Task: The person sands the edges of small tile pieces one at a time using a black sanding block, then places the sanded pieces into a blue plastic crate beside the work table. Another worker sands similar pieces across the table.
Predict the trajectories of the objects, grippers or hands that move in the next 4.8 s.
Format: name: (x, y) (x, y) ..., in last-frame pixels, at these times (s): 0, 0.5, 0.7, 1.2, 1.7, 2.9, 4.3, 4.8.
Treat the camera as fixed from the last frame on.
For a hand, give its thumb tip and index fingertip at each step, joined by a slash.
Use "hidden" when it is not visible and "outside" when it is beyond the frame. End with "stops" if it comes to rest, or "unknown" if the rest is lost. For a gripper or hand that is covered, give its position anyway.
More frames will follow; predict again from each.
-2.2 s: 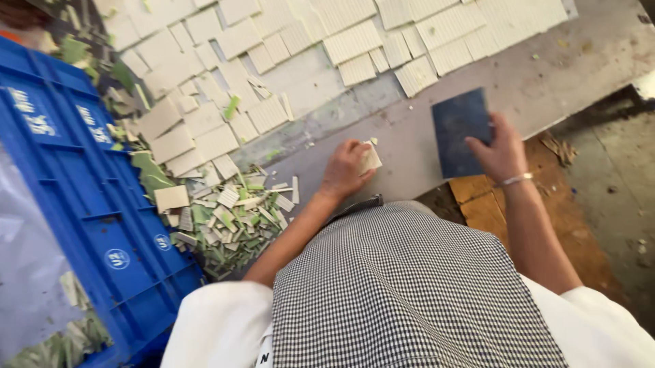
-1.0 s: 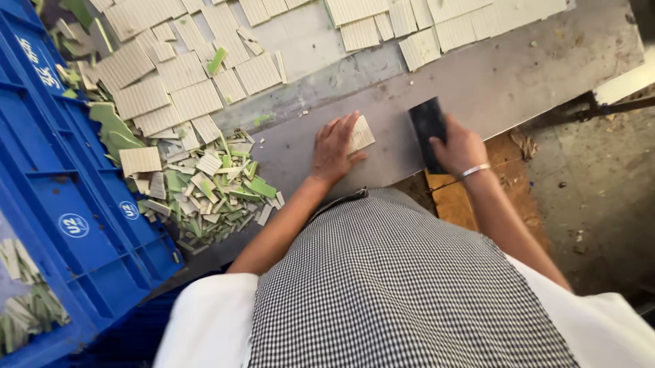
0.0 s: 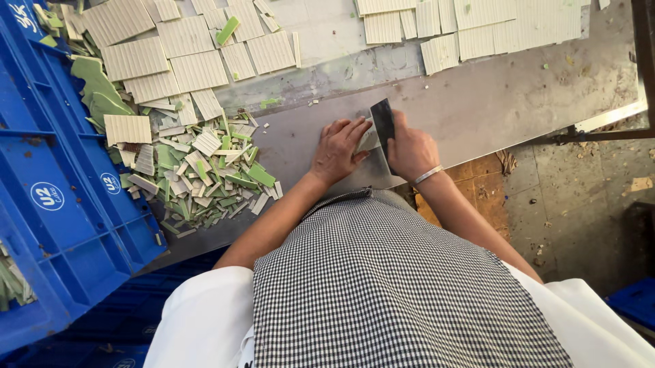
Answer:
black rectangular scraper blade: (386, 133) (391, 119) (396, 127) (389, 132) (384, 138) (383, 119) (373, 125) (387, 130)
left hand: (366, 156)/(369, 121) (363, 155)/(363, 118) (362, 154)/(363, 128) (362, 154)/(363, 135) (362, 158)/(363, 137) (364, 154)/(364, 132) (366, 159)/(367, 142) (366, 158)/(369, 140)
right hand: (391, 141)/(396, 110) (397, 117)/(404, 89) (404, 130)/(412, 101) (395, 136)/(400, 108) (392, 144)/(394, 117) (390, 120)/(395, 91) (382, 133)/(382, 106) (394, 135)/(402, 100)

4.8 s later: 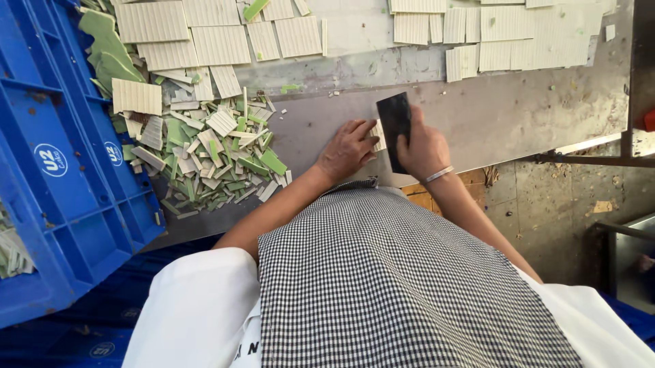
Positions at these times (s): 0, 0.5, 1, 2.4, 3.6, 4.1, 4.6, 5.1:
black rectangular scraper blade: (396, 132) (377, 117) (395, 128) (386, 137) (388, 128) (354, 111) (429, 138) (446, 123)
small ridged cream and green tile piece: (379, 135) (377, 135) (375, 135) (370, 139) (367, 137) (383, 134) (399, 132) (455, 126)
left hand: (372, 157)/(377, 140) (373, 156)/(376, 143) (370, 152)/(372, 141) (366, 154)/(369, 137) (368, 151)/(366, 138) (364, 153)/(363, 134) (369, 146)/(383, 107) (414, 138)/(429, 105)
right hand: (402, 138)/(414, 104) (389, 130)/(388, 102) (401, 132)/(412, 102) (391, 143)/(397, 115) (394, 131)/(404, 101) (366, 127)/(366, 101) (429, 136)/(453, 119) (449, 123)/(466, 100)

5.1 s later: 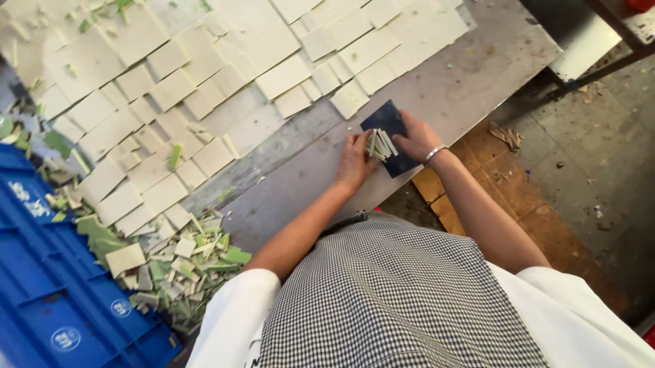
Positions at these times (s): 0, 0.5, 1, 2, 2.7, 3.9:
black rectangular scraper blade: (392, 138) (420, 134) (425, 122) (389, 163) (363, 152) (357, 169)
long ridged cream tile piece: (283, 77) (283, 77) (280, 67) (319, 183) (321, 180) (316, 188)
left hand: (374, 165)/(369, 133) (346, 138)/(337, 115) (273, 84)/(272, 58) (319, 207)/(311, 187) (324, 199)/(315, 180) (330, 204)/(324, 187)
right hand: (394, 137)/(398, 111) (437, 136)/(419, 115) (437, 132)/(426, 114) (397, 166)/(402, 148) (370, 160)/(369, 144) (364, 172)/(357, 141)

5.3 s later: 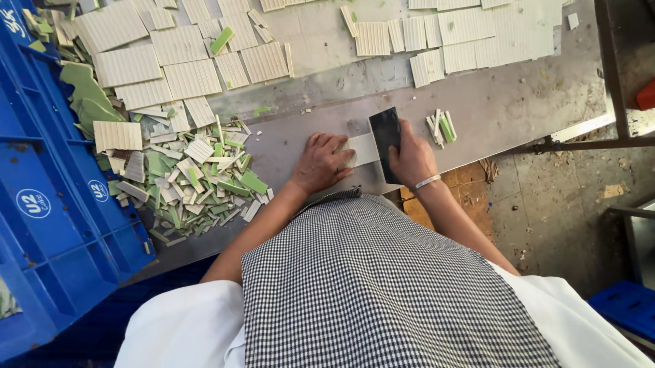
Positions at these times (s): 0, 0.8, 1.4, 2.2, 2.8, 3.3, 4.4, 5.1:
black rectangular scraper blade: (388, 144) (396, 132) (389, 143) (390, 135) (384, 147) (386, 122) (380, 139) (384, 143)
right hand: (393, 148)/(400, 123) (401, 134)/(412, 106) (392, 147)/(402, 118) (393, 138)/(404, 109) (389, 149)/(395, 122) (390, 123)/(399, 96) (384, 141)/(392, 115) (387, 146)/(394, 119)

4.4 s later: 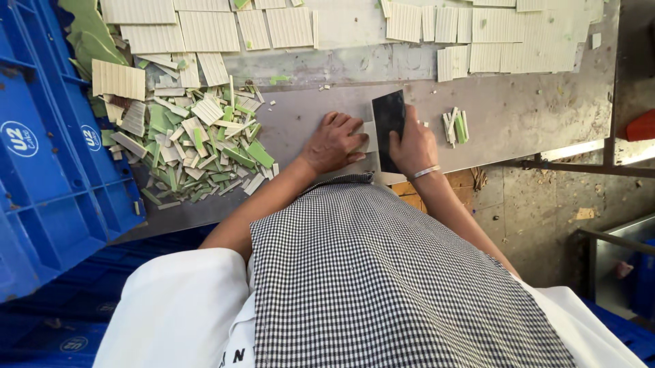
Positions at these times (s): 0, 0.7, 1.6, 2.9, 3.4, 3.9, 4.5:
black rectangular scraper blade: (390, 131) (394, 135) (391, 122) (375, 127) (391, 124) (383, 133) (381, 135)
right hand: (393, 133)/(406, 107) (396, 138)/(407, 112) (396, 123)/(409, 96) (382, 138)/(387, 112) (394, 126)/(409, 100) (387, 137)/(397, 109) (387, 140)/(396, 112)

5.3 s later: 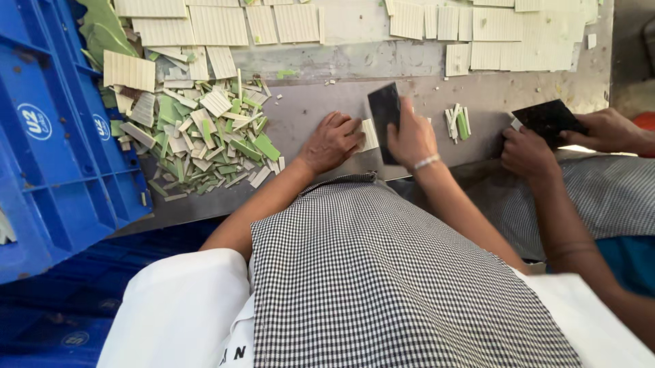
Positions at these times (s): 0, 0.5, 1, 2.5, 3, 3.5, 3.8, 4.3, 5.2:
black rectangular scraper blade: (386, 123) (381, 137) (382, 132) (365, 118) (371, 131) (362, 133) (381, 113) (366, 136) (374, 126)
long ridged cream tile piece: (367, 135) (366, 136) (365, 136) (364, 139) (360, 139) (361, 144) (358, 140) (358, 145) (357, 139)
right hand: (392, 124)/(402, 97) (386, 141)/(395, 115) (387, 134)/(397, 107) (377, 126)/(379, 100) (378, 138)/(388, 112) (373, 150)/(373, 121) (386, 118)/(396, 92) (374, 147)/(379, 119) (381, 129)/(394, 102)

